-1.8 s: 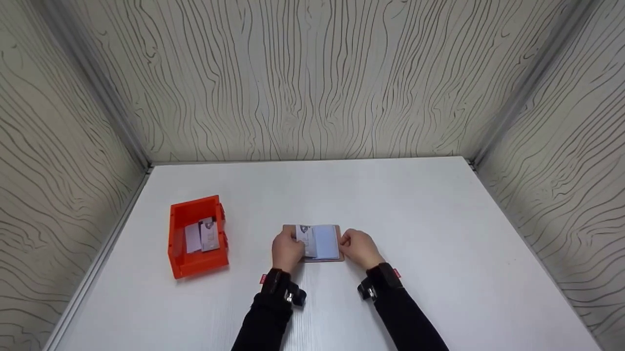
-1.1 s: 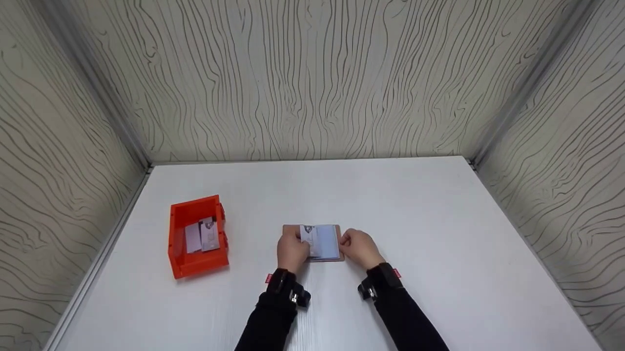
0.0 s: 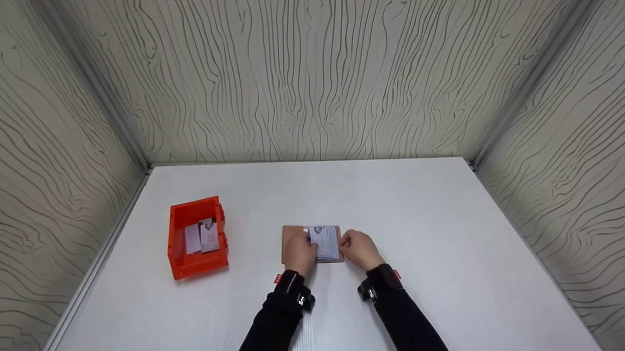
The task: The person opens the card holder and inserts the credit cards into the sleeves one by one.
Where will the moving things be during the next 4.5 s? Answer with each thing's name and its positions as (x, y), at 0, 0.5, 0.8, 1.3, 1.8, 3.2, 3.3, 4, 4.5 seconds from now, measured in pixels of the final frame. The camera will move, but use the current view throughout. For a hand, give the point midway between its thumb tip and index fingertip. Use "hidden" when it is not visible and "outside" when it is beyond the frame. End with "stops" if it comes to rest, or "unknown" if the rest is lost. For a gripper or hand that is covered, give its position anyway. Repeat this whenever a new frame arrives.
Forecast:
left hand: (320, 251) (319, 248) (310, 242) (296, 238) (291, 244) (292, 251) stops
right hand: (348, 255) (348, 255) (348, 255) (348, 255) (348, 255) (349, 254) (349, 254) (346, 242) (341, 234)

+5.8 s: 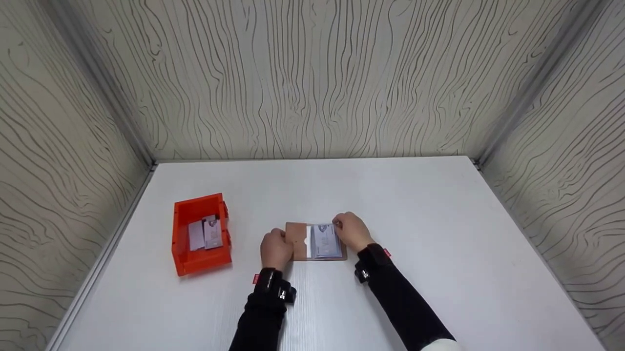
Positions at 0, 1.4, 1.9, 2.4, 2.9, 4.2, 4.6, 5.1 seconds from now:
white credit card with dark emblem: (323, 241) (319, 238) (314, 239) (309, 239) (304, 240) stops
right hand: (342, 234) (332, 228) (322, 231) (316, 234) (316, 235) (344, 236) (346, 243) (348, 247)

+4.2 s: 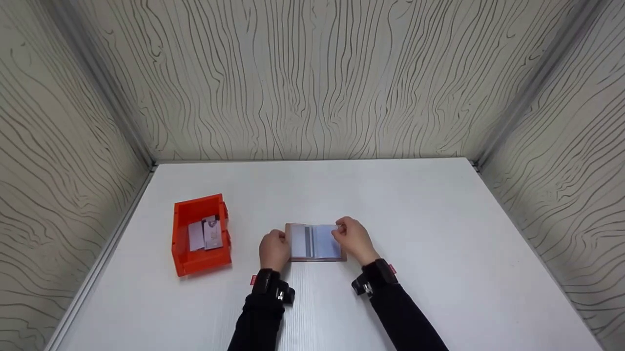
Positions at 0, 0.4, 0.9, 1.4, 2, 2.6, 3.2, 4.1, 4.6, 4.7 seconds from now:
left hand: (292, 246) (292, 247) (292, 247) (292, 247) (293, 247) (292, 246) (279, 232) (237, 217) (225, 224) (226, 226)
right hand: (343, 237) (345, 244) (348, 248) stops

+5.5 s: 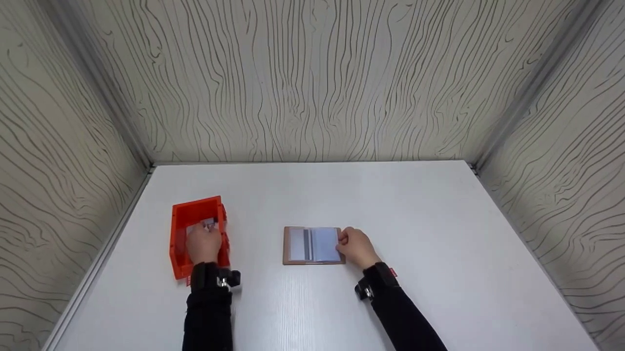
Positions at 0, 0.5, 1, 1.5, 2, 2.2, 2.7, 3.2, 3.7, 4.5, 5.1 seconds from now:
white credit card with dark emblem: (210, 228) (210, 228) (210, 228) (210, 229) (211, 230) (211, 229) (212, 228) (212, 228) (207, 221) (216, 210) (243, 217)
left hand: (221, 237) (221, 242) (219, 242) (217, 241) (215, 235) (218, 234) (220, 236) (215, 238) (205, 228) (214, 217) (241, 222)

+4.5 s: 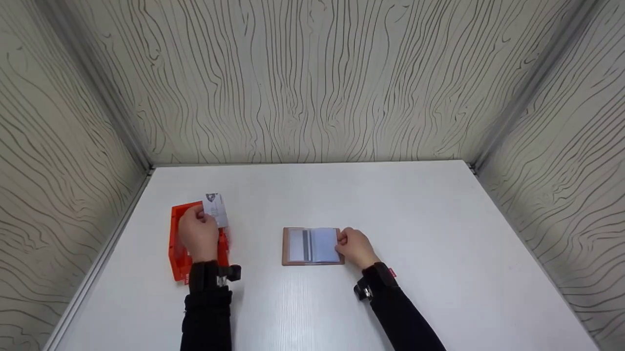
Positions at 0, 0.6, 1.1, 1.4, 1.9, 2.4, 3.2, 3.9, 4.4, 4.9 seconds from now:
white credit card with dark emblem: (215, 211) (242, 217) (258, 223) (266, 226) (285, 227) (303, 228) (315, 230) (317, 228) (322, 227) (322, 232)
left hand: (214, 218) (240, 223) (257, 229) (264, 233) (282, 234) (300, 235) (312, 237) (306, 236) (293, 238) (291, 243)
right hand: (347, 252) (347, 252) (347, 252) (347, 253) (346, 242) (335, 234) (330, 237) (333, 234) (337, 234) (337, 238)

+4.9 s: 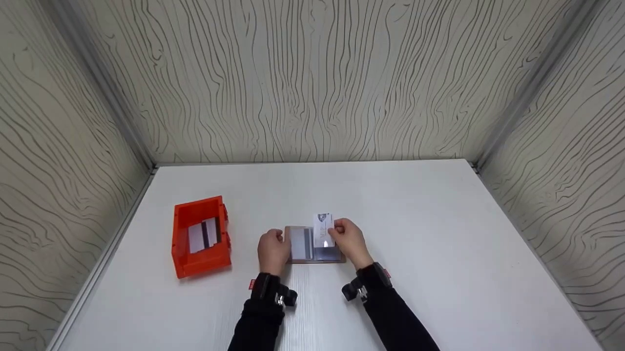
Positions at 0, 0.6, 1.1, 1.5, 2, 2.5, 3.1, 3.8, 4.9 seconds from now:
white credit card with dark emblem: (323, 230) (322, 236) (321, 239) (320, 241) (318, 241) (317, 241) (313, 242) (307, 242) (303, 242)
right hand: (338, 236) (337, 241) (336, 243) (335, 245) (334, 247) (333, 249) (329, 250) (325, 247) (320, 250)

